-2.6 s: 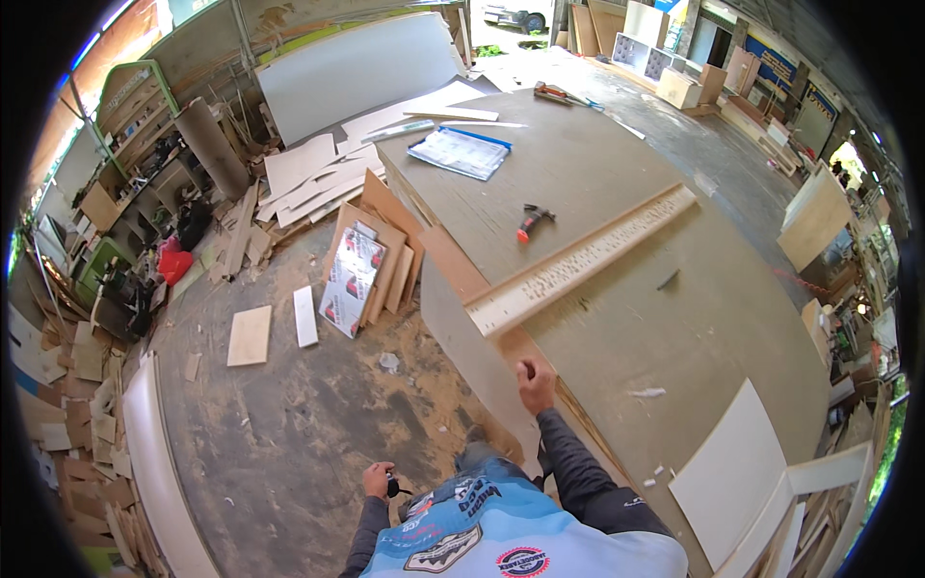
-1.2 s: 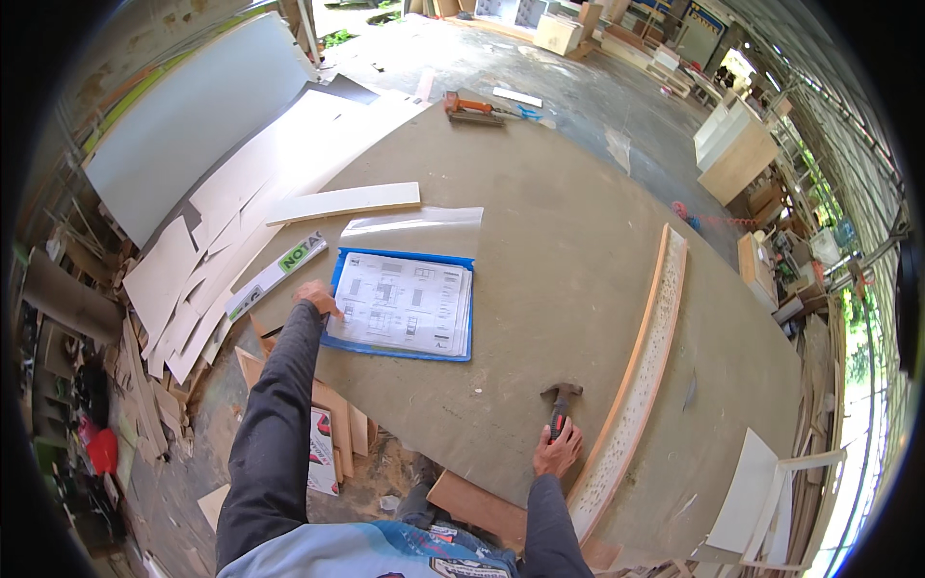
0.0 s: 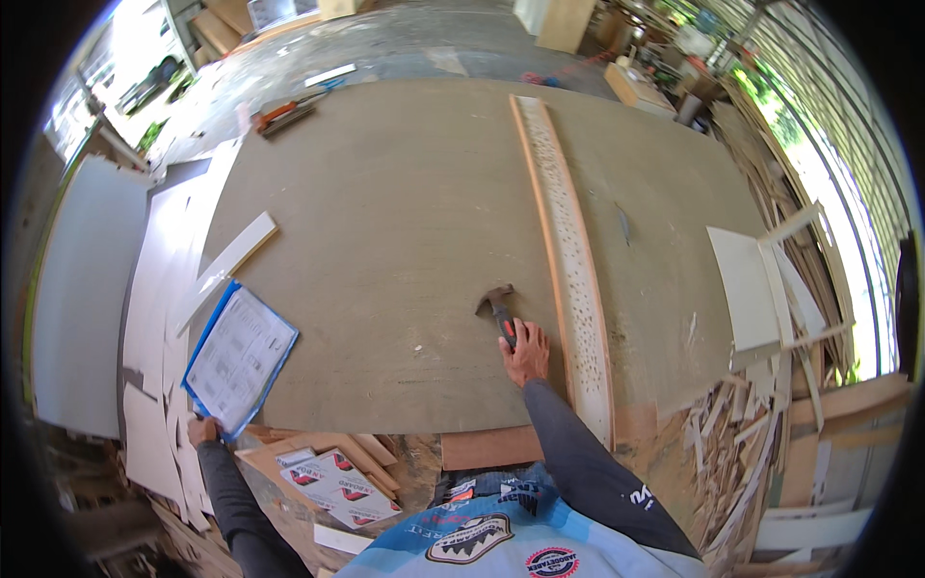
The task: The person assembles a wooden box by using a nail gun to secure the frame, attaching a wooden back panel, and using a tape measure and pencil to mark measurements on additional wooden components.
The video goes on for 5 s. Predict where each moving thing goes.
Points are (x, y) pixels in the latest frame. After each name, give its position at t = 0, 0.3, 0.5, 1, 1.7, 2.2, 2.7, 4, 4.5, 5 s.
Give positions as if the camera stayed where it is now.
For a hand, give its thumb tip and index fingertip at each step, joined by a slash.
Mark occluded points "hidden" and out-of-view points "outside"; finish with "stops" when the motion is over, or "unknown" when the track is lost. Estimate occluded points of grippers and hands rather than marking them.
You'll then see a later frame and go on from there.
claw hammer with red and black handle: (502, 315) (512, 318) (525, 332) (668, 424) (701, 451) (689, 449) (626, 419) (603, 411) (568, 416) (577, 386)
long wooden T-square guide: (572, 253) (572, 253) (572, 253) (572, 253) (562, 290) (528, 275) (532, 299) (522, 302) (514, 301) (506, 303)
black tape measure with yellow blade: hidden hidden (230, 447) (383, 463) hidden hidden hidden hidden hidden hidden
left hand: (201, 422)/(194, 423) (232, 406)/(210, 409) (224, 424)/(198, 436) (395, 462)/(380, 449) (553, 445)/(523, 427) (526, 416)/(526, 409) (525, 445)/(529, 443) (514, 447)/(518, 445) (508, 452)/(512, 450) (473, 469)/(475, 465)
right hand: (496, 339)/(511, 319) (509, 340)/(524, 324) (516, 352)/(528, 347) (645, 416)/(647, 418) (650, 440)/(657, 449) (623, 457)/(618, 451) (595, 401)/(586, 416) (566, 393)/(555, 405) (539, 395)/(536, 413) (546, 367)/(539, 379)

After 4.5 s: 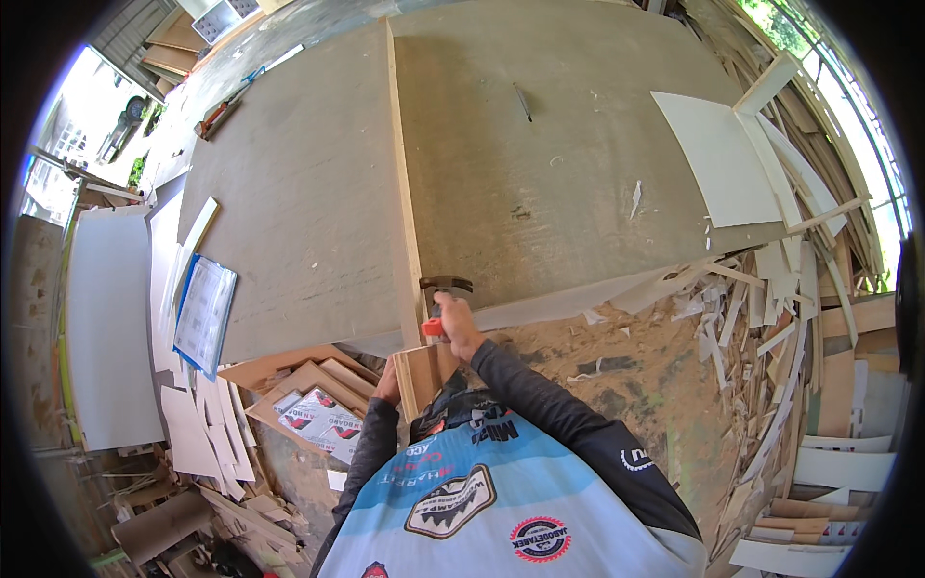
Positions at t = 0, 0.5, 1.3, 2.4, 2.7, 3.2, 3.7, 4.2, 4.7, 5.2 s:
claw hammer with red and black handle: (438, 302) (450, 270) (420, 218) (370, 228) (369, 226) (383, 206) (341, 168) (358, 210) (335, 187) (316, 186)
long wooden T-square guide: (405, 202) (400, 206) (375, 226) (349, 231) (345, 228) (334, 248) (334, 245) (352, 248) (340, 245) (326, 255)
black tape measure with yellow blade: hidden hidden hidden (343, 448) (338, 447) (344, 481) (351, 509) (367, 522) (360, 514) (354, 517)
left hand: (416, 355)/(430, 355) (391, 377)/(400, 375) (361, 437)/(373, 431) (349, 450)/(361, 438) (348, 449)/(359, 435) (353, 489)/(363, 471) (359, 517)/(368, 504) (371, 530)/(381, 514) (364, 523)/(374, 511) (357, 530)/(368, 520)
right hand: (441, 290)/(440, 310) (444, 260)/(440, 273) (419, 207)/(409, 221) (386, 217)/(376, 231) (366, 220)/(361, 233) (390, 197)/(381, 207) (354, 156)/(350, 172) (367, 199)/(359, 213) (345, 177)/(341, 195) (327, 179)/(324, 196)

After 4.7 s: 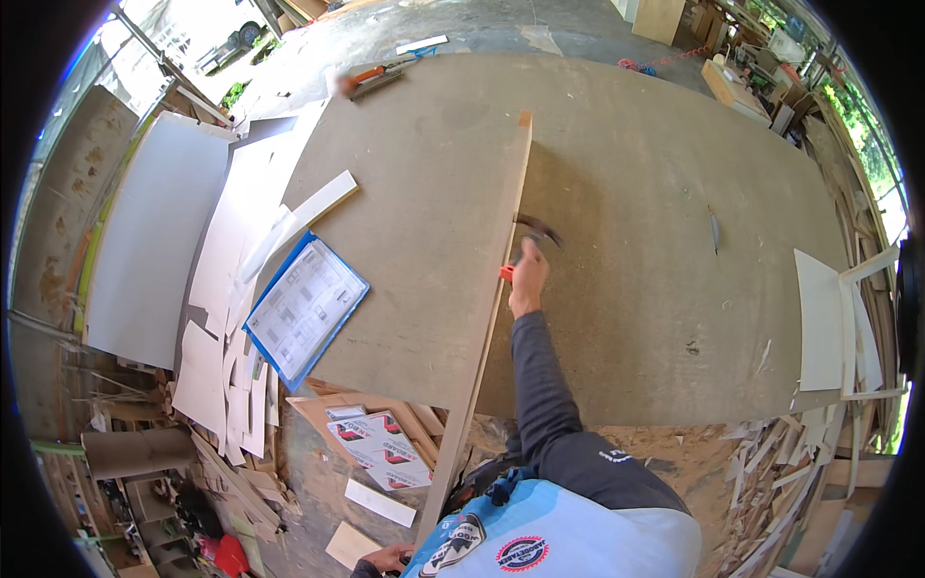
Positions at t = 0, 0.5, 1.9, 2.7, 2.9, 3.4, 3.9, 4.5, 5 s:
claw hammer with red and black handle: (526, 246) (503, 233) (613, 396) (572, 377) (576, 371) (578, 383) stops
long wooden T-square guide: (486, 296) (458, 296) (432, 276) (423, 251) stops
black tape measure with yellow blade: (406, 559) (392, 557) hidden hidden hidden (443, 451) (657, 390) (699, 363) (761, 310)
left hand: (409, 569)/(421, 559) (393, 571)/(404, 562) (451, 453)/(436, 455) (444, 433)/(437, 429) (445, 437)/(441, 435) (460, 435)/(431, 419) (650, 364)/(637, 347) (665, 378)/(657, 371) (501, 263)/(493, 263)
right hand: (534, 237)/(523, 254) (511, 229)/(501, 245) (614, 398)/(605, 404) (569, 384)/(571, 389) (575, 379)/(587, 373) (519, 460)/(517, 413) (651, 412)/(653, 371) (688, 371)/(690, 354) (747, 316)/(746, 308)

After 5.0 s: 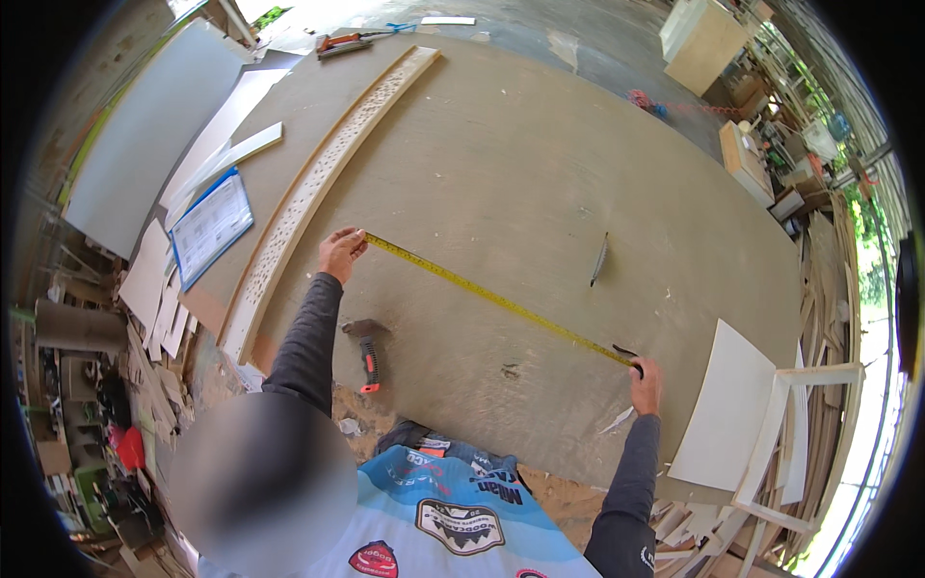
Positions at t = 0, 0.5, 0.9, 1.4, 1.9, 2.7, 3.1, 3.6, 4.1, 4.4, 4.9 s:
long wooden T-square guide: (305, 192) (305, 192) (305, 192) (333, 148) (350, 162) (376, 180) stops
black tape measure with yellow blade: (637, 368) (622, 309) (636, 315) (633, 305) (634, 303) (648, 309) stops
left hand: (359, 229)/(358, 228) (402, 208)/(406, 211) (326, 203)/(311, 197) (263, 272)/(234, 249) (285, 281)/(253, 257) (319, 293)/(279, 268) (316, 298)/(284, 258) (313, 298)/(285, 255) stops
right hand: (631, 371)/(632, 362) (618, 309)/(620, 302) (627, 307)/(627, 303) (630, 303)/(629, 299) (630, 301)/(630, 297) (645, 308)/(644, 305) stops

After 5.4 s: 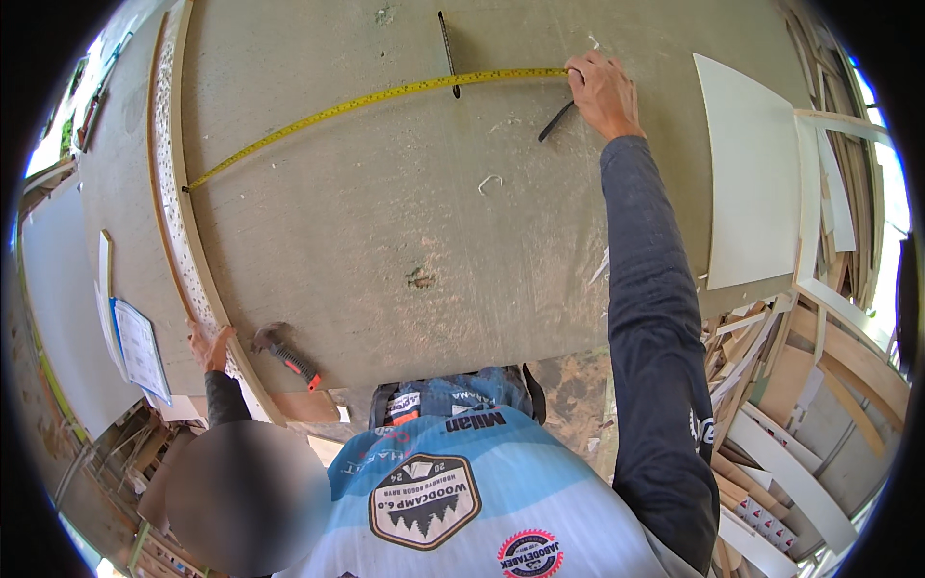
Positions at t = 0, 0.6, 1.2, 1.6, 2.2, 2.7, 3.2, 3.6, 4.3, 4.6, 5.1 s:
long wooden T-square guide: (171, 199) (169, 200) (169, 200) (170, 202) (170, 203) (175, 202) (181, 210) (191, 261) (191, 270) (199, 268) (189, 280)
black tape measure with yellow blade: (577, 75) (578, 77) (578, 76) (578, 75) (577, 74) (578, 76) (583, 73) (625, 150) (188, 332) (180, 352) (344, 359)
left hand: (228, 331)/(186, 317) (227, 332)/(186, 320) (227, 331)/(186, 320) (227, 331)/(187, 321) (227, 330)/(186, 320) (227, 329)/(185, 318) (241, 318)/(193, 310) (250, 303)/(198, 303) (251, 285)/(209, 283) (254, 279)/(214, 283) (247, 296)/(198, 293)
right hand: (573, 73)/(570, 69) (575, 73)/(572, 70) (575, 73)/(571, 69) (575, 73)/(572, 69) (574, 73)/(571, 69) (575, 74)/(572, 72) (579, 70)/(579, 67) (622, 140)/(622, 131) (192, 338)/(183, 326) (185, 360)/(177, 351) (330, 356)/(334, 333)

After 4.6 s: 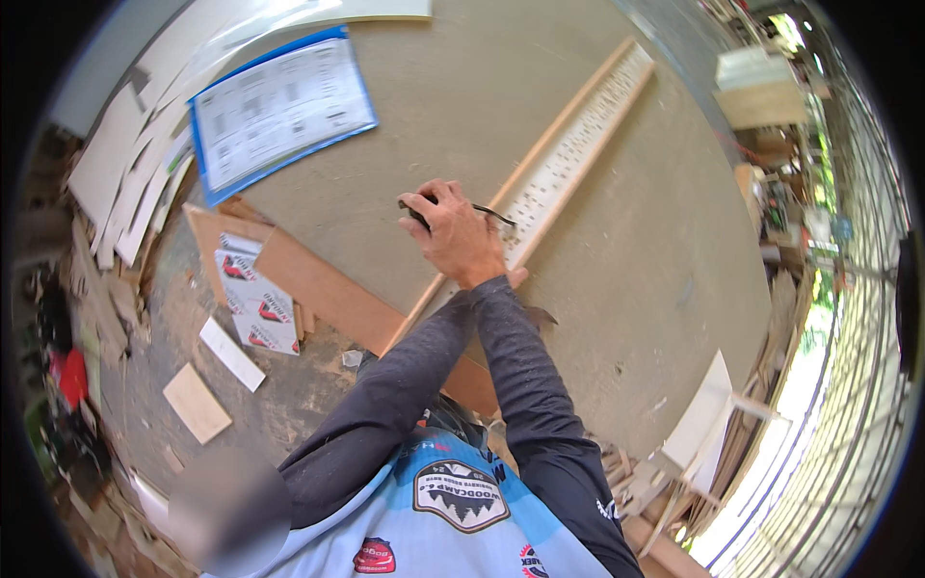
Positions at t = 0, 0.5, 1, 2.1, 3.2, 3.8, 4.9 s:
long wooden T-square guide: (532, 207) (535, 208) (583, 220) (583, 220) (583, 150) (578, 151) (586, 160)
black tape measure with yellow blade: (422, 211) (593, 380) (607, 380) (680, 322) stops
left hand: (514, 256)/(481, 211) (511, 263)/(480, 202) (608, 379)/(613, 368) (536, 134)/(535, 131) (429, 272)/(411, 200) (424, 266)/(405, 197) (433, 268)/(414, 198)
right hand: (414, 224)/(415, 204) (588, 372)/(599, 362) (596, 379)/(620, 361) (679, 324)/(681, 317) stops

